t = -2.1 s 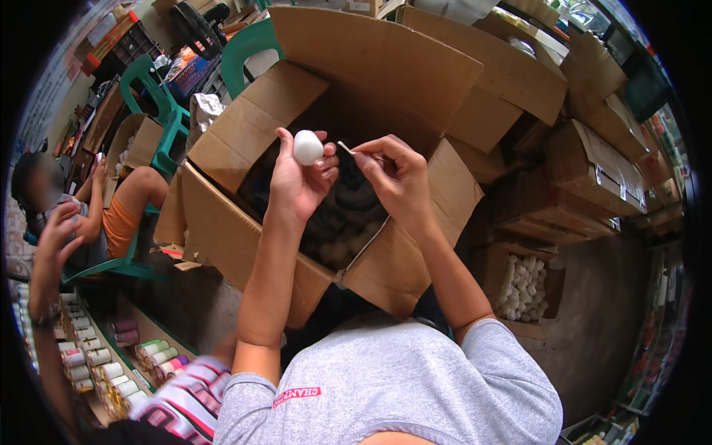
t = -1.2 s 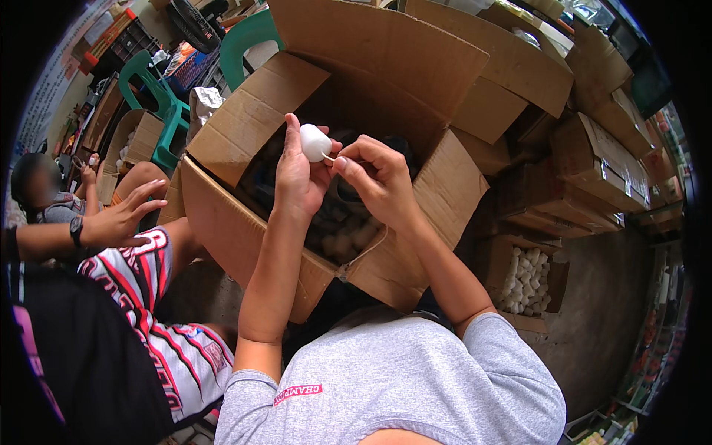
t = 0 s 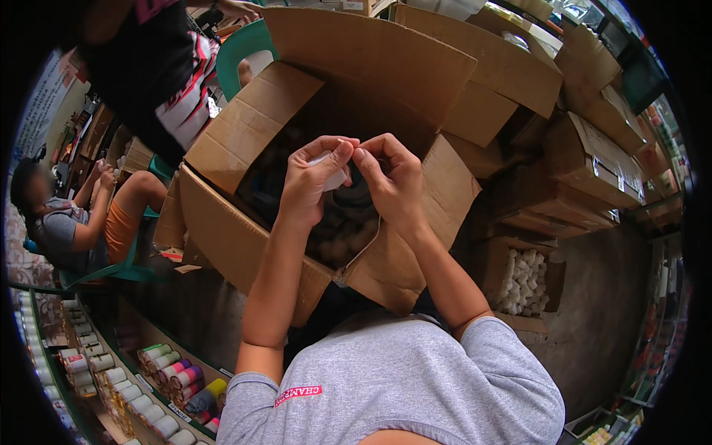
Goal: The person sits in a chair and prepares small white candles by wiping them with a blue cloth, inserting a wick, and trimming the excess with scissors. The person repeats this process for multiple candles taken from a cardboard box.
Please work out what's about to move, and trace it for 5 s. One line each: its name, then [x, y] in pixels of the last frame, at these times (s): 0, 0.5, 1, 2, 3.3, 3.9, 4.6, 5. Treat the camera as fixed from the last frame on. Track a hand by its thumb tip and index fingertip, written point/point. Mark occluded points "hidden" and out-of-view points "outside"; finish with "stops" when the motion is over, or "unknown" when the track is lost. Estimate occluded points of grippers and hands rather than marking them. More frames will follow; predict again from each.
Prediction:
small white candle: [332, 175] [327, 176] [317, 160] [311, 158] [309, 182] [306, 185] stops
white wick string: [356, 148] [344, 157] [330, 177] [330, 170] [329, 191] stops
left hand: [342, 142]/[348, 143] [317, 130]/[325, 145] [286, 129]/[314, 145] [282, 123]/[306, 139] [283, 164]/[308, 158] [279, 168]/[303, 157] [295, 188]/[289, 150] [290, 191]/[288, 153]
right hand: [359, 151]/[360, 155] [350, 164]/[355, 168] [342, 182]/[348, 183] [340, 173]/[347, 174] [336, 199]/[346, 198] [333, 201]/[342, 200] [336, 201]/[340, 197] [330, 203]/[338, 198]

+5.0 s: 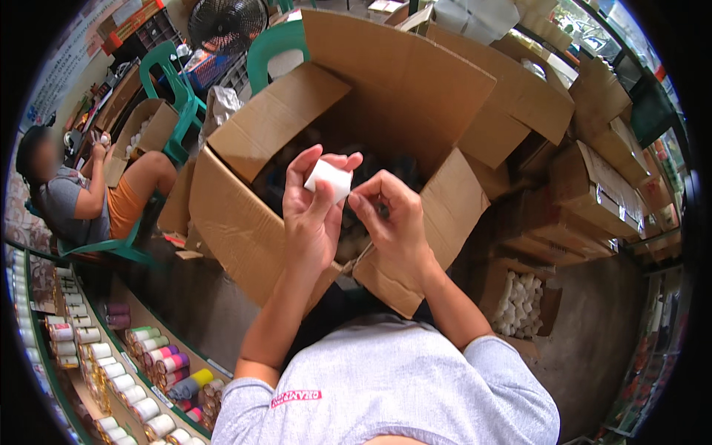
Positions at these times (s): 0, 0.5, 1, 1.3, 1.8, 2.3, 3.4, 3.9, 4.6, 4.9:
small white candle: [329, 180] [330, 185] [341, 206] [336, 217] [344, 222] [347, 215] [333, 197] [351, 213] [335, 204] [331, 204]
white wick string: [352, 192] [352, 202] [368, 233] [350, 187] [361, 175] [360, 173] [363, 170] [364, 201] [360, 189] [354, 195]
left hand: [321, 182]/[319, 147] [337, 195]/[319, 148] [360, 214]/[343, 181] [336, 200]/[343, 190] [342, 190]/[347, 209] [348, 190]/[351, 204] [362, 183]/[357, 178] [361, 183]/[360, 186] [360, 186]/[354, 185] [350, 187]/[346, 187]
right hand: [352, 200]/[359, 197] [353, 209]/[363, 204] [365, 190]/[360, 185] [365, 177]/[364, 173] [400, 172]/[392, 155] [629, 210]/[633, 169] [373, 173]/[384, 173] [377, 197]/[375, 188] [365, 183]/[365, 185] [356, 182]/[356, 185]

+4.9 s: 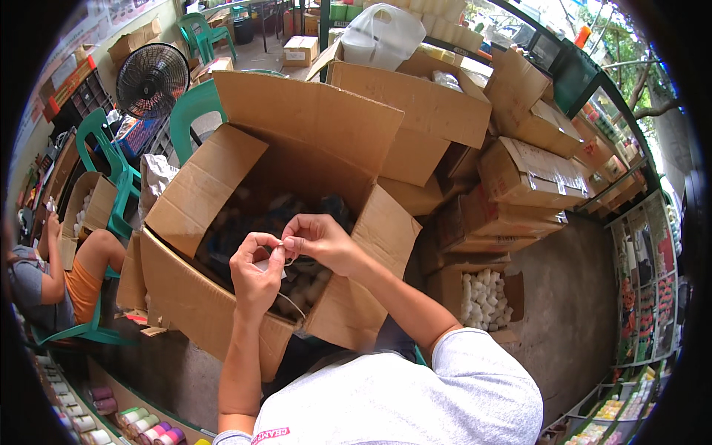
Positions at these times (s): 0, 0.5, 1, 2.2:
small white candle: [267, 267] [282, 269] [284, 270] [262, 264]
white wick string: [286, 254] [289, 258] [290, 290] [283, 250]

